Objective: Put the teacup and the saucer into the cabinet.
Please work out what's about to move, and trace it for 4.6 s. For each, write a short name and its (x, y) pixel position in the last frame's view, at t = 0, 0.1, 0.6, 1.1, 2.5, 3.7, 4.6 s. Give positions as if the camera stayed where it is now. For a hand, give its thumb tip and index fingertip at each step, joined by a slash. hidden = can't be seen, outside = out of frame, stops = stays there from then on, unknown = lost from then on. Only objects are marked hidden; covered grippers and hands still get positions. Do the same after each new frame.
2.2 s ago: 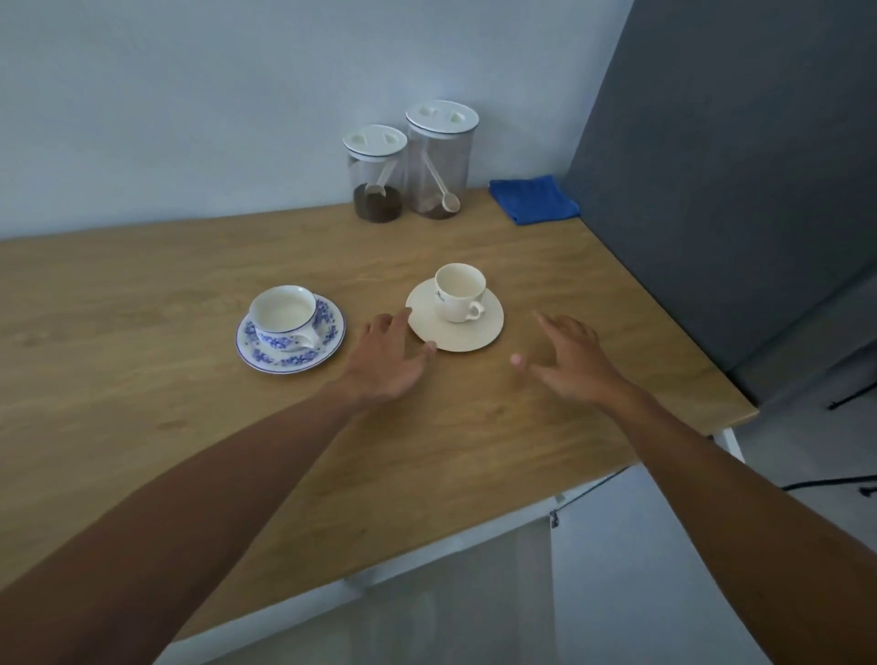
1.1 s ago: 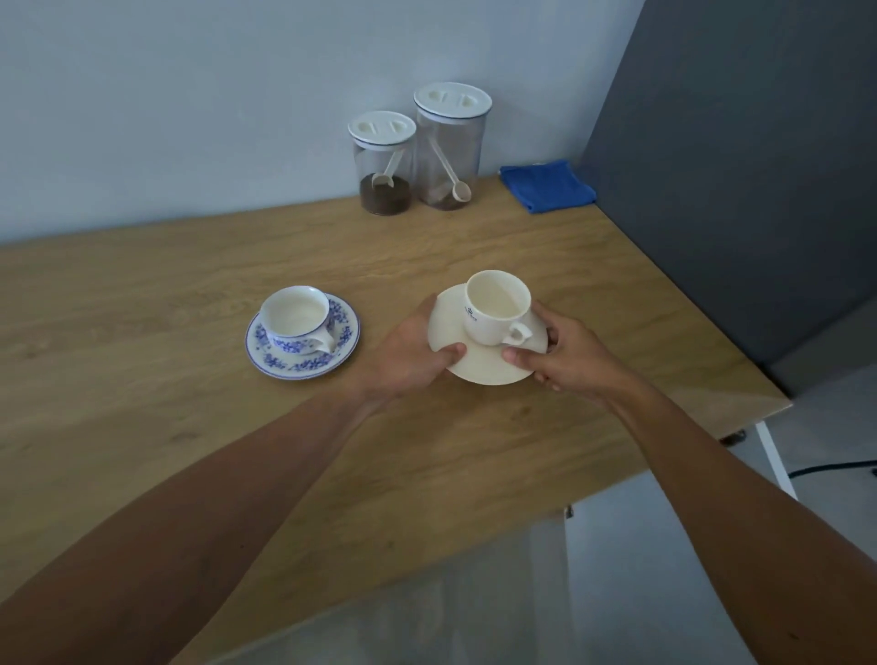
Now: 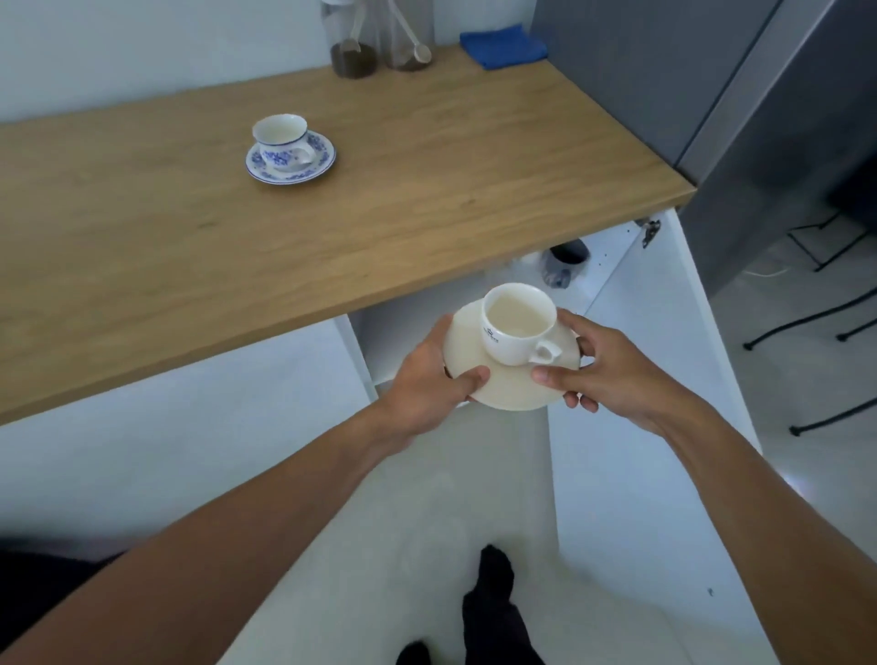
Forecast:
cream teacup and saucer: (515, 346) (515, 359) (485, 333) (470, 292) (477, 256) (477, 269) (477, 269)
left hand: (488, 368)/(474, 319) (490, 380)/(472, 331) (472, 347)/(450, 313) (462, 303)/(441, 281) (460, 266)/(440, 244) (453, 373)/(437, 329) (270, 186)/(250, 157)
right hand: (532, 375)/(540, 312) (533, 388)/(540, 327) (496, 350)/(505, 313) (479, 306)/(495, 281) (489, 271)/(500, 255) (498, 364)/(518, 309) (346, 190)/(370, 149)

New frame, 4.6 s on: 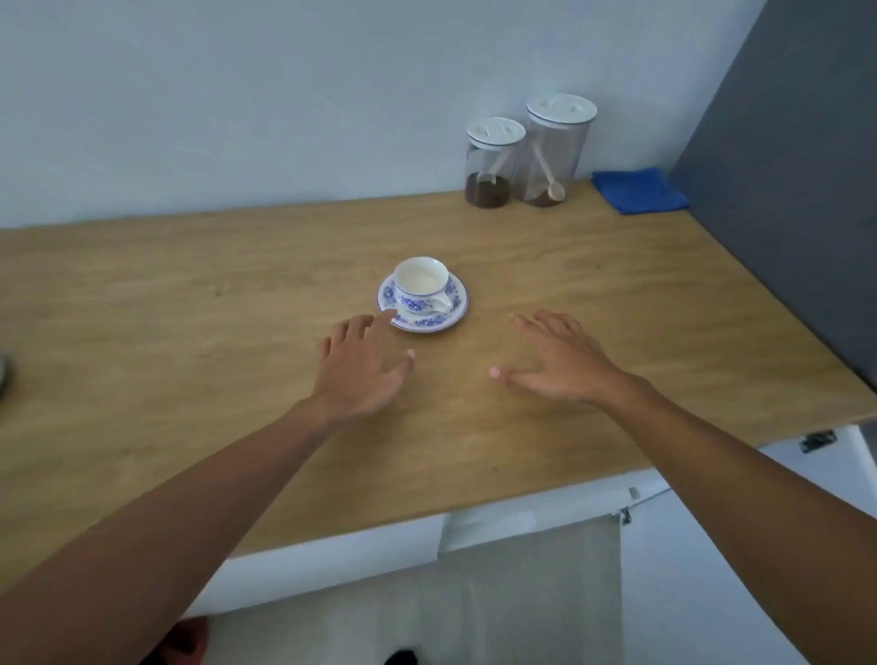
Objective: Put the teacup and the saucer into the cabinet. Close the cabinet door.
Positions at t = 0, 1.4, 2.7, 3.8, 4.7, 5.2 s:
blue floral teacup and saucer: (422, 293) (517, 358) (566, 550) (515, 411) (520, 428) (520, 428)
left hand: (411, 352)/(393, 312) (484, 376)/(491, 332) (543, 551)/(539, 516) (498, 413)/(487, 404) (503, 449)/(490, 414) (540, 515)/(508, 468)
right hand: (492, 372)/(514, 316) (540, 392)/(546, 327) (581, 568)/(586, 530) (524, 421)/(536, 410) (549, 460)/(558, 434) (575, 533)/(589, 474)

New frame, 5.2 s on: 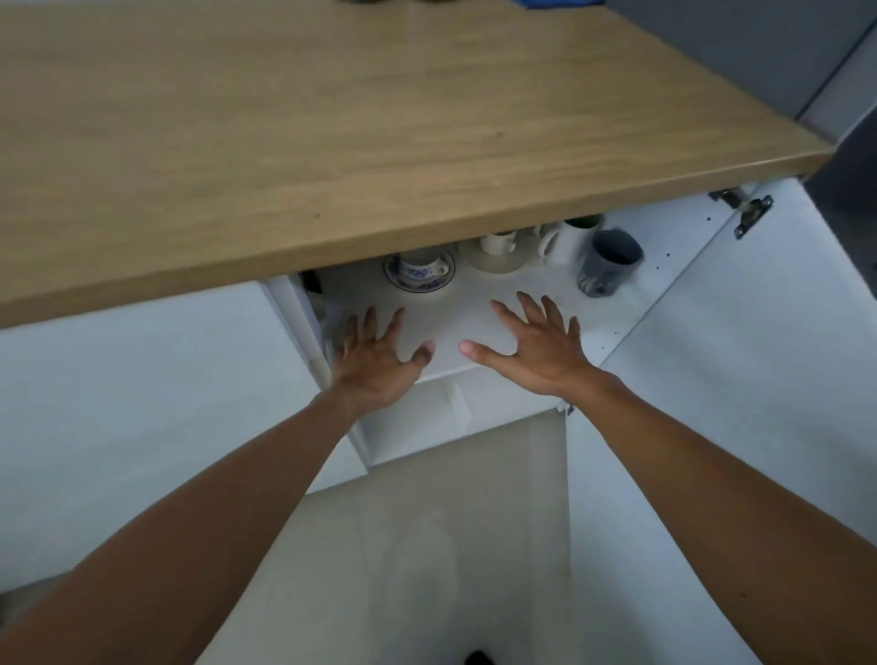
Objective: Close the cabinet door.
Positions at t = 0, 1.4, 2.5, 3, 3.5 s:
white cabinet door: (740, 384) (775, 533) (623, 399) (545, 311) (541, 280)
left hand: (431, 344)/(398, 306) outside/(835, 622) outside (287, 424)/(281, 367) (283, 352)/(272, 311)
right hand: (467, 345)/(494, 298) outside outside/(493, 648) (326, 389)/(331, 383) (315, 328)/(312, 315)

